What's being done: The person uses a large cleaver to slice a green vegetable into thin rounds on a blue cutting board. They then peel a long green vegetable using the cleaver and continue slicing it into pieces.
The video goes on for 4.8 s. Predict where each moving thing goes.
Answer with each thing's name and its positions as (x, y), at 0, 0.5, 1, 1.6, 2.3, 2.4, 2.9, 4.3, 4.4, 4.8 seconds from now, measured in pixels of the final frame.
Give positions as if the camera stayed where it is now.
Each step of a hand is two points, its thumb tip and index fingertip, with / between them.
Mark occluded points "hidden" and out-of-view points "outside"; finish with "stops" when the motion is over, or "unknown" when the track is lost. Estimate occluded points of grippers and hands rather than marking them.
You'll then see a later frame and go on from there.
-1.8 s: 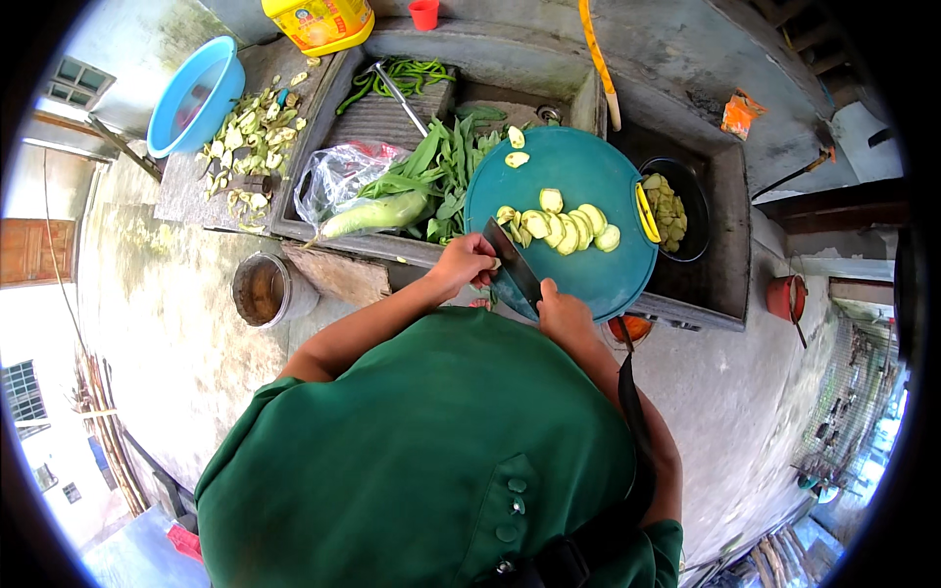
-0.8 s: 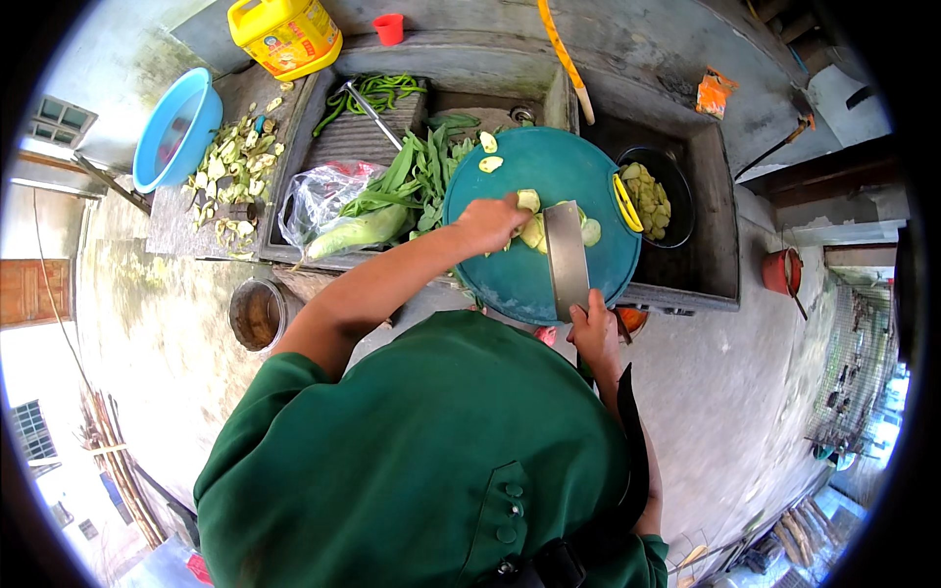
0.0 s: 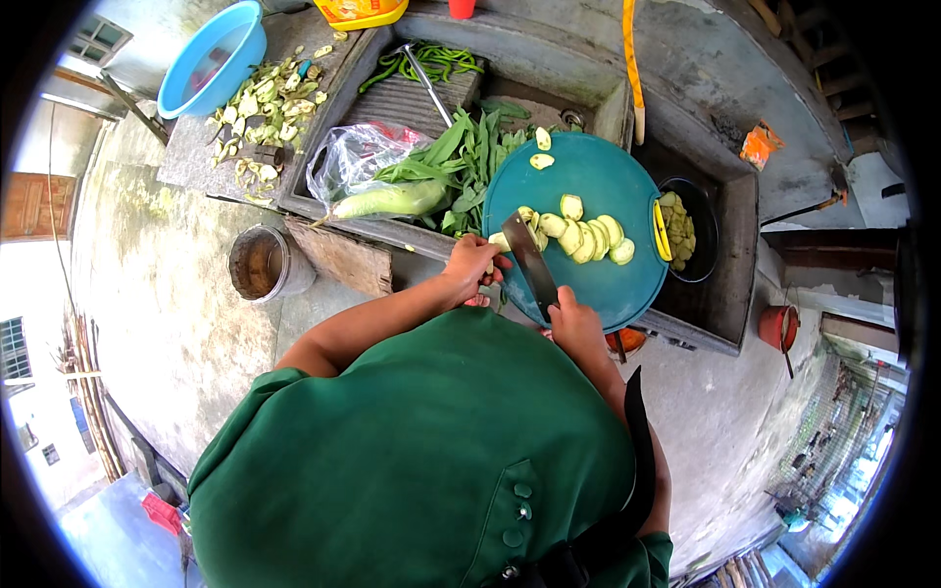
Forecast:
steel cleaver: (531, 266) (529, 266) (548, 257) (543, 270) (531, 272) (534, 270) (528, 270) (550, 274) (533, 274) (533, 277)
pale green vegetable slice: (500, 243) (502, 244) (506, 242) (510, 257) (509, 258) (511, 258) (507, 259) (511, 257) (502, 256) (501, 250)
left hand: (499, 248)/(491, 248) (500, 253)/(494, 255) (491, 246)/(498, 236) (493, 275)/(495, 269) (489, 278)/(497, 267) (491, 278)/(501, 265) (486, 279)/(500, 265) (480, 272)/(498, 264) (481, 272)/(494, 264) unknown
right hand: (551, 309)/(560, 298) (549, 312)/(560, 301) (559, 297)/(569, 293) (559, 315)/(569, 305) (557, 315)/(567, 309) (558, 318)/(569, 310) (536, 322)/(560, 308) (545, 323)/(565, 316) (549, 319)/(562, 312) (554, 322)/(566, 314)

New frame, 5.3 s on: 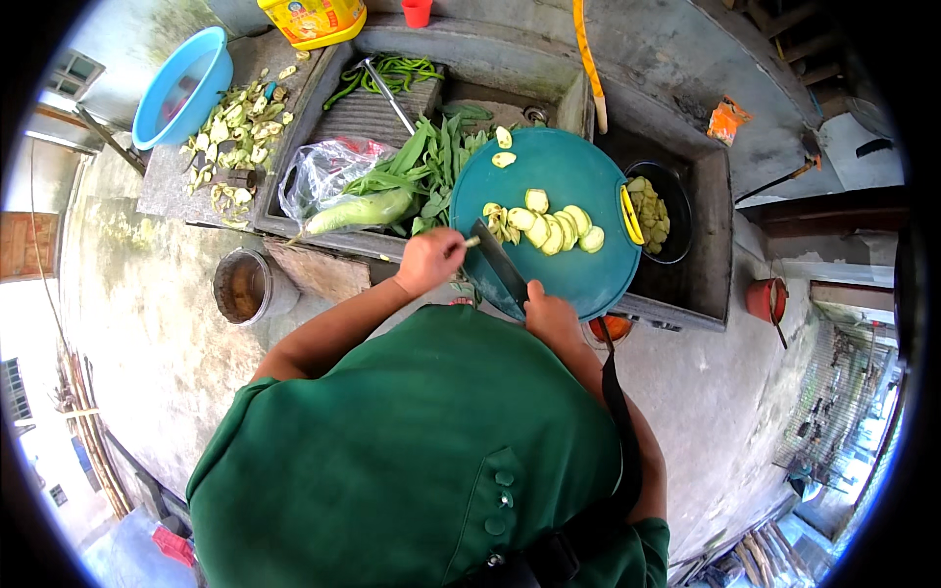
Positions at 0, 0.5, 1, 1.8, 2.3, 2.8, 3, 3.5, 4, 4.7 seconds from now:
steel cleaver: (501, 266) (560, 260) (561, 272) (515, 270) (515, 259) (505, 259) (508, 260) (496, 248) (556, 243) (675, 330)
pale green vegetable slice: hidden hidden (519, 219) (457, 206) (477, 236) (475, 238) (476, 241) (476, 244) (468, 224) hidden
left hand: (459, 247)/(452, 249) (498, 186)/(507, 180) (515, 220)/(515, 211) (450, 205)/(444, 201) (472, 238)/(465, 231) (473, 239)/(466, 233) (474, 242)/(468, 237) (477, 245)/(470, 239) (458, 228)/(463, 226) (662, 185)/(655, 192)
right hand: (530, 308)/(538, 298) (565, 306)/(573, 303) (564, 314)/(573, 313) (538, 308)/(547, 301) (539, 300)/(547, 289) (528, 299)/(538, 288) (527, 300)/(537, 289) (519, 292)/(528, 281) (561, 288)/(570, 291) (658, 359)/(659, 353)

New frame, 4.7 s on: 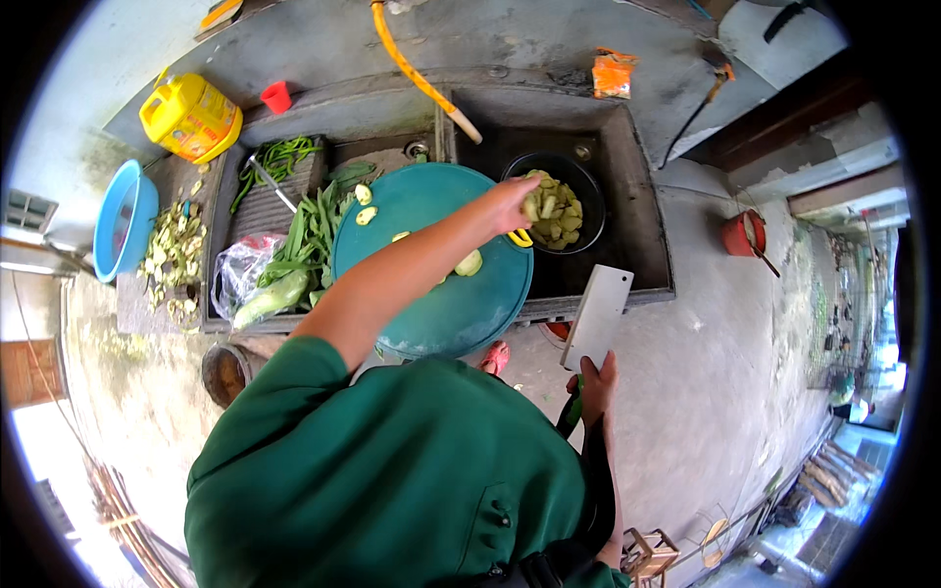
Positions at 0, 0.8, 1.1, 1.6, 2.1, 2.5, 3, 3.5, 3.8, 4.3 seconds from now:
steel cleaver: (597, 320) (538, 293) (530, 301) (474, 288) (402, 306) (397, 309) (395, 309) (402, 302) (406, 294) (395, 305)
small oval green vegetable slice: (363, 194) (370, 195) (359, 197) (338, 250) (361, 297) (359, 297) (363, 305) (357, 299) (348, 294) (360, 302)
left hand: (532, 175)/(533, 184) (370, 187)/(366, 182) (361, 202)/(362, 196) (339, 256)/(339, 251) (367, 298)/(361, 297) (367, 297)/(361, 298) (372, 306)/(368, 309) (369, 302)/(362, 291) (351, 293)/(357, 292) (366, 297)/(366, 300)
right hand: (585, 357)/(586, 350) (545, 337)/(546, 330) (532, 345)/(535, 341) (484, 332)/(492, 332) (431, 338)/(437, 326) (426, 341)/(431, 328) (427, 343)/(431, 330) (425, 334)/(433, 319) (430, 332)/(437, 314) (424, 340)/(429, 324)

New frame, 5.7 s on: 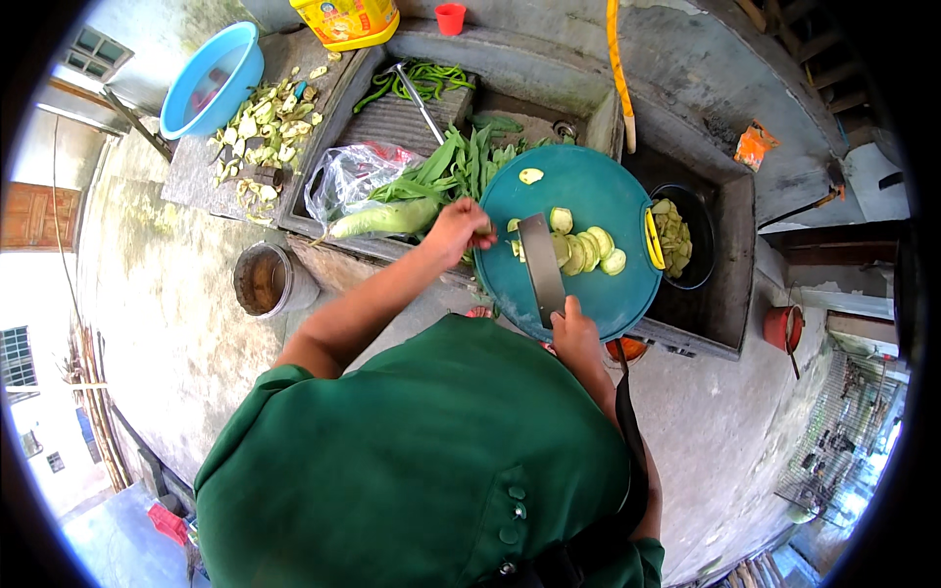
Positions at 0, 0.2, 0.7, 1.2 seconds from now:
steel cleaver: (543, 270) (543, 282) (549, 294) (537, 278)
small oval green vegetable slice: (531, 175) (531, 175) (527, 179) (481, 215)
left hand: (487, 217)/(487, 215) (504, 166)/(511, 158) (523, 178)/(527, 168) (475, 213)/(473, 207)
right hand: (552, 316)/(563, 306) (556, 327)/(566, 315) (559, 339)/(570, 331) (551, 322)/(560, 311)

